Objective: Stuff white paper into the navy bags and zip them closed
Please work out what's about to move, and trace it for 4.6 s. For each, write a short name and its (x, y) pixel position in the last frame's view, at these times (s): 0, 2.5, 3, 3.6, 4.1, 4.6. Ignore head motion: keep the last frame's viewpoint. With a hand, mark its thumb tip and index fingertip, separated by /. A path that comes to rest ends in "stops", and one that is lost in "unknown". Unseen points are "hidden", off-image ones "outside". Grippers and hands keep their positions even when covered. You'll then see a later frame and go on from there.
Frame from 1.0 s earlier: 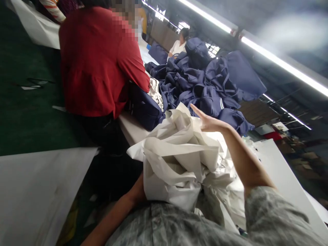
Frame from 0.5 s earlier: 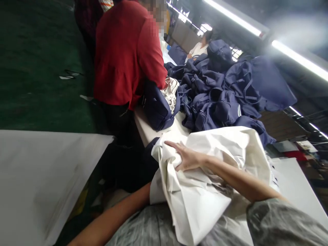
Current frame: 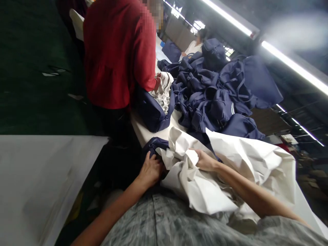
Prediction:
crumpled white paper: (200, 174) (203, 159) (208, 167) (210, 171) (213, 168) (208, 160)
navy zip bag: (155, 152) (164, 149) (166, 157) (166, 163) (169, 161) (162, 158)
left hand: (164, 168)/(164, 172) (167, 154)/(171, 150) (166, 163)/(169, 163) (165, 169)/(166, 170) (171, 167)/(172, 168) (171, 162)/(169, 168)
right hand: (190, 168)/(188, 162) (179, 154)/(175, 145) (178, 152)/(177, 145) (178, 152)/(178, 147) (177, 152)/(177, 148) (169, 162)/(173, 166)

